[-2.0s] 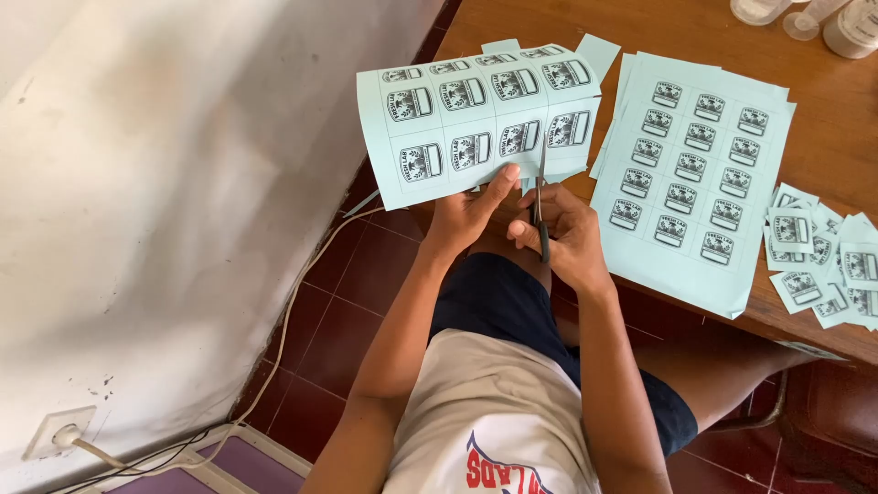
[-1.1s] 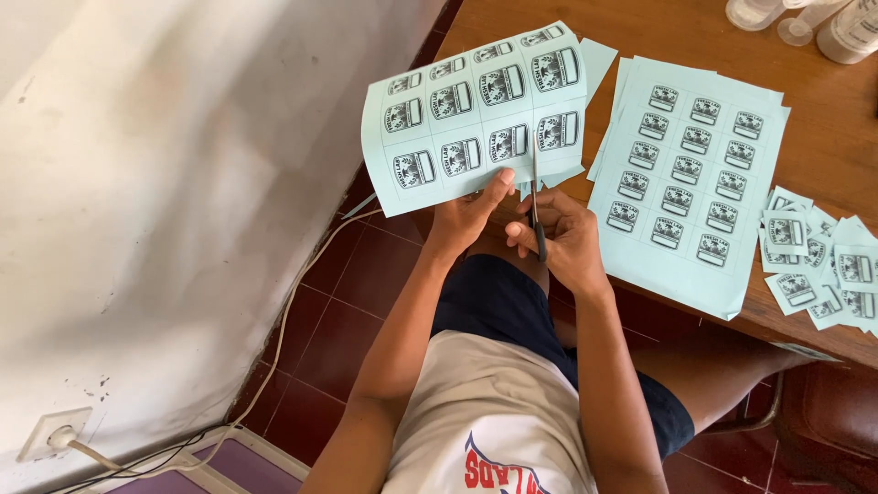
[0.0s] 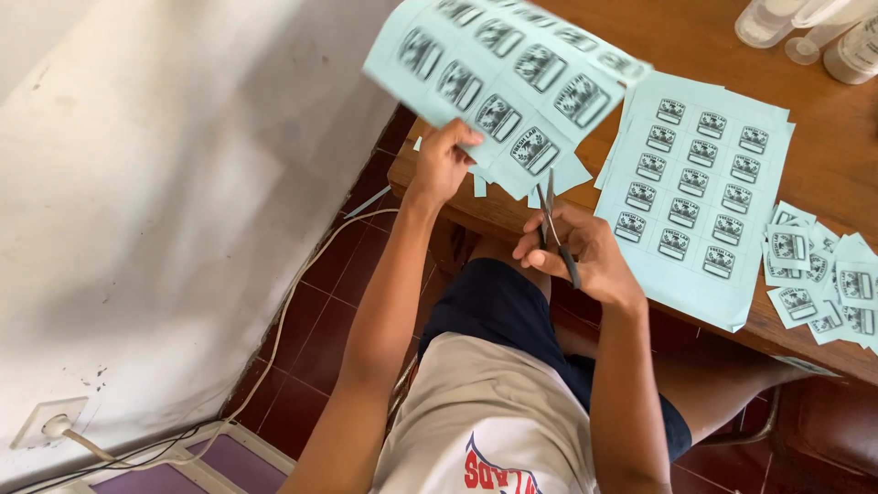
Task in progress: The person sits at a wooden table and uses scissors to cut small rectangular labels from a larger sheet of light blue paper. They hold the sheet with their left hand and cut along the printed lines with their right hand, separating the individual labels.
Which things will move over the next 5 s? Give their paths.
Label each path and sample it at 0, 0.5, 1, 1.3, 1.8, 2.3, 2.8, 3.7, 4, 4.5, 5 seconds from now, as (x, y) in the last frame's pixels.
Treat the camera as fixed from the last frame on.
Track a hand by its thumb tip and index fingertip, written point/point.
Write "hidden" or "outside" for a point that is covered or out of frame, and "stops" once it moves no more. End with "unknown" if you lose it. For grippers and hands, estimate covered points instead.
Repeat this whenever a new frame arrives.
light blue printed label sheet: (505, 82) (502, 94) (513, 91) (517, 90) (519, 91) (518, 90) (513, 91) (508, 90) (509, 89) (492, 74) (455, 65)
black-handled scissors: (551, 228) (526, 216) (530, 214) (531, 216) (531, 216) (531, 216) (532, 215) (532, 216) (531, 214) (532, 203) (483, 219)
small blank blue paper scrap: hidden hidden hidden hidden hidden hidden (505, 177) (504, 176) (504, 175) (479, 217) hidden
left hand: (474, 143)/(476, 121) (478, 136)/(474, 121) (484, 135)/(482, 116) (488, 137)/(487, 115) (488, 137)/(487, 115) (488, 139)/(484, 117) (486, 135)/(473, 129) (488, 134)/(474, 121) (488, 132)/(475, 115) (487, 118)/(470, 139) (474, 98)/(458, 128)
right hand: (526, 258)/(526, 233) (511, 245)/(512, 229) (516, 244)/(515, 234) (517, 247)/(516, 234) (516, 247)/(519, 233) (516, 245)/(519, 232) (516, 242)/(525, 237) (514, 240)/(524, 235) (514, 240)/(525, 235) (516, 234)/(528, 230) (485, 228)/(490, 207)

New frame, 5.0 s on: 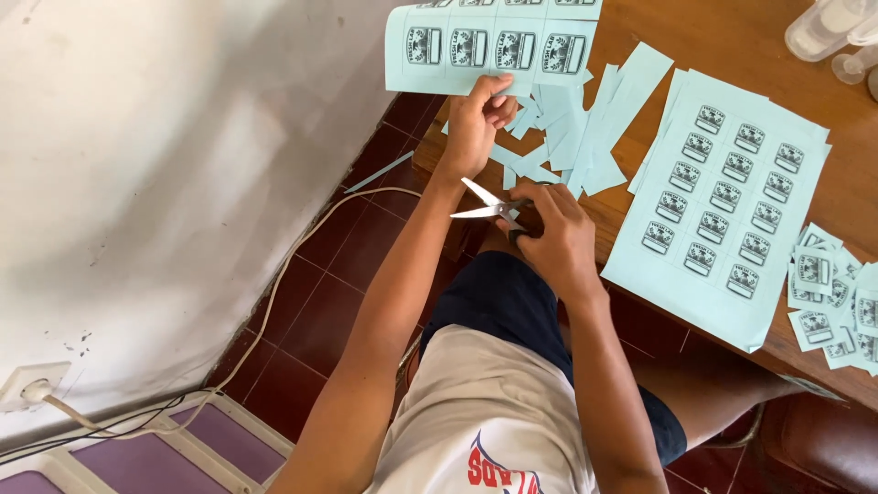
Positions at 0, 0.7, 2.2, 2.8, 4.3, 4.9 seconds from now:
light blue printed label sheet: (491, 41) (522, 38) (830, 190) (833, 199) (807, 214) (777, 225)
black-handled scissors: (502, 210) (658, 151) (827, 320) (818, 321) (829, 320) (817, 316)
left hand: (507, 79)/(485, 111) (533, 88)/(515, 119) (763, 228)/(773, 222) (772, 233)/(763, 227) (794, 289)/(798, 244) (762, 297)/(762, 256)
right hand: (503, 220)/(512, 198) (610, 150)/(641, 144) (779, 321)/(787, 300) (771, 320)/(783, 307) (783, 318)/(785, 305) (769, 323)/(777, 308)

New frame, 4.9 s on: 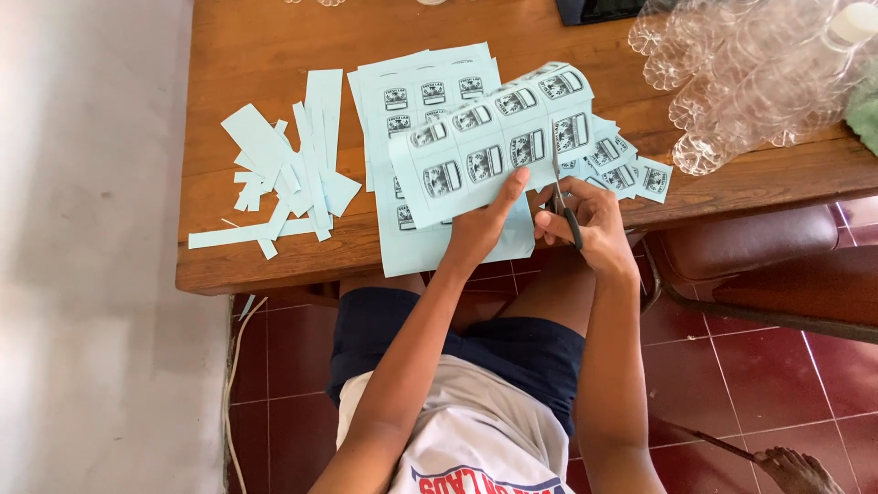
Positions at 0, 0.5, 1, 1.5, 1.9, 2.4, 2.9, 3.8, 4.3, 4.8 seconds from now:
light blue printed label sheet: (494, 140) (501, 125) (496, 131) (493, 127) (491, 108) (491, 113) (491, 127) (488, 120) stops
left hand: (525, 200)/(509, 167) (536, 185)/(520, 147) (529, 198)/(514, 163) (523, 195)/(504, 171) (525, 198)/(506, 172) (525, 193)/(509, 169) (525, 194)/(506, 172) (524, 197)/(507, 173) (522, 199)/(506, 173) (521, 190)/(512, 185)

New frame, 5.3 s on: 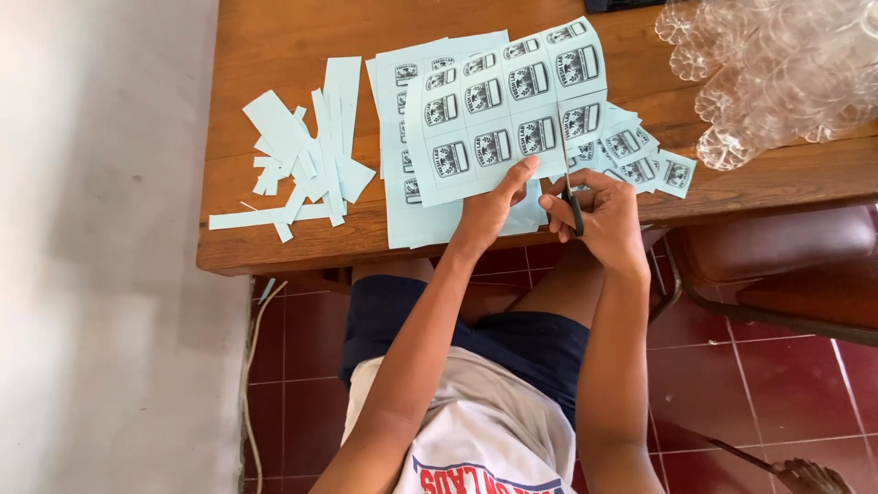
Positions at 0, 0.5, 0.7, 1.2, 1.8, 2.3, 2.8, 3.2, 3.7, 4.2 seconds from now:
light blue printed label sheet: (505, 107) (509, 114) (508, 113) (497, 106) (532, 122) (536, 114) stops
left hand: (533, 168)/(523, 191) (531, 167)/(520, 205) (531, 164)/(523, 201) (523, 163)/(520, 198) (538, 190)/(537, 209) (532, 196)/(535, 214) (540, 191)/(540, 214) (541, 195)/(540, 214) (543, 189)/(543, 200) (547, 185)/(545, 200)
right hand: (542, 198)/(550, 194) (541, 197)/(550, 193) (541, 197)/(549, 192) (535, 211)/(543, 194) (544, 205)/(552, 185) (549, 195)/(598, 142) (547, 195)/(599, 147) (546, 195)/(602, 142) (545, 197)/(611, 141) (545, 192)/(604, 143)

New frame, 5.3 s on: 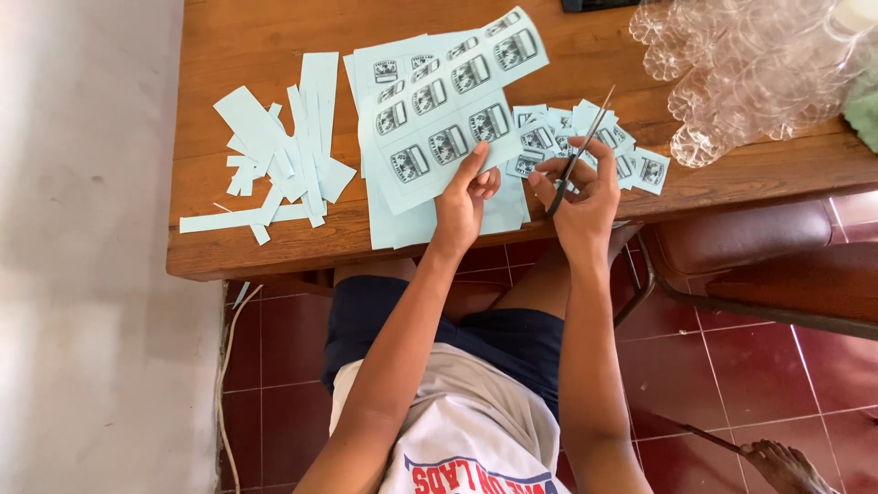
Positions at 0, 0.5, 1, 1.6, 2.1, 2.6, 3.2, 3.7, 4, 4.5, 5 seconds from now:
light blue printed label sheet: (447, 113) (426, 114) (451, 119) (448, 122) (454, 124) (479, 123) (495, 116) (504, 118) stops
black-handled scissors: (576, 156) (535, 137) (604, 120) (575, 148) (583, 128) (554, 159) (546, 165) (556, 158) (559, 155) stops
small blue printed label: hidden hidden (561, 195) (584, 178) hidden hidden hidden hidden hidden hidden hidden
left hand: (486, 150)/(488, 180) (467, 146)/(474, 180) (491, 160)/(487, 193) (488, 158)/(487, 189) (491, 159)/(491, 183) (504, 179)/(496, 198) (506, 184)/(500, 194) (510, 183)/(506, 195) (514, 183)/(509, 197) (519, 179)/(515, 196) (527, 174)/(523, 195)
right hand: (530, 174)/(572, 140) (522, 172)/(547, 139) (561, 147)/(608, 127) (535, 176)/(590, 144) (548, 145)/(593, 130) (536, 187)/(534, 175) (509, 181)/(513, 171) (528, 179)/(529, 148) (532, 176)/(532, 149) (531, 176)/(533, 161) (534, 173)/(534, 170)

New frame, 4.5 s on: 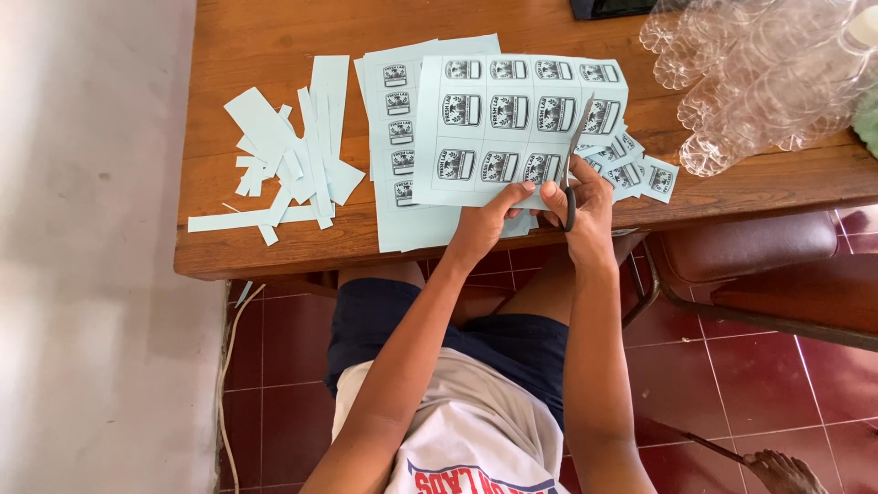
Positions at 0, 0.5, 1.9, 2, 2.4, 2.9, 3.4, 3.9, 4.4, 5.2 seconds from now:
right hand: (542, 182)/(543, 167) (545, 179)/(545, 176) (551, 173)/(549, 167) (553, 171)/(549, 165) (558, 173)/(552, 171) (557, 176)/(554, 177) (554, 173)/(552, 173) stops

